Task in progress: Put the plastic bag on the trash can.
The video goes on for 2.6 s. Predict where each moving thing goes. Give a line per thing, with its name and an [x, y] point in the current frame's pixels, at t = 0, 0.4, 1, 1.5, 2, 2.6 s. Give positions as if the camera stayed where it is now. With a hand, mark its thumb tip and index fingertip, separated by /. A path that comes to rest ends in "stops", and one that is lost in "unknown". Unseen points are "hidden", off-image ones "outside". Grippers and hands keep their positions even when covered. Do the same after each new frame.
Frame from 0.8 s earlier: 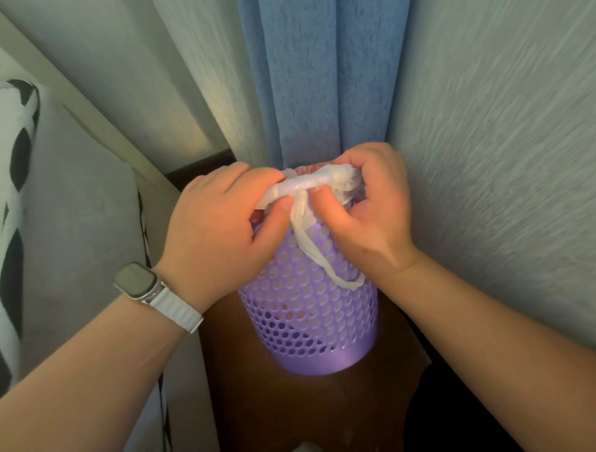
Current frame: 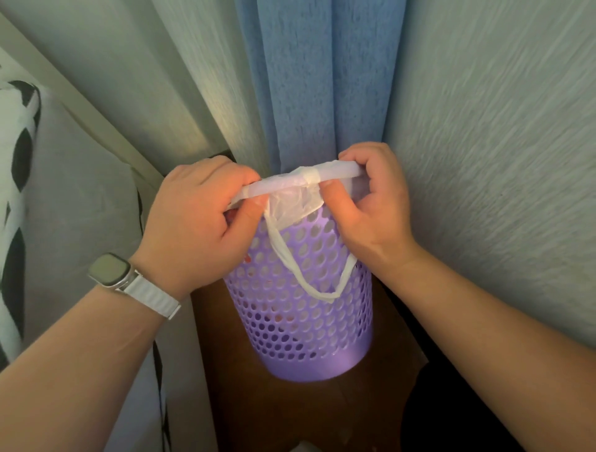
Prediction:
purple perforated trash can: [300, 281] [290, 285] [296, 275] [297, 275] [278, 255] [283, 255]
white plastic bag with red print: [296, 189] [294, 184] [295, 175] [298, 179] [273, 183] [277, 208]
left hand: [258, 185]/[252, 187] [269, 182]/[259, 185] [249, 179]/[238, 188] [262, 183]/[262, 178] [254, 210]/[252, 209] [271, 259]/[269, 251]
right hand: [330, 176]/[339, 169] [308, 182]/[320, 170] [333, 165]/[340, 145] [320, 178]/[333, 158] [301, 208]/[303, 202] [308, 244]/[312, 246]

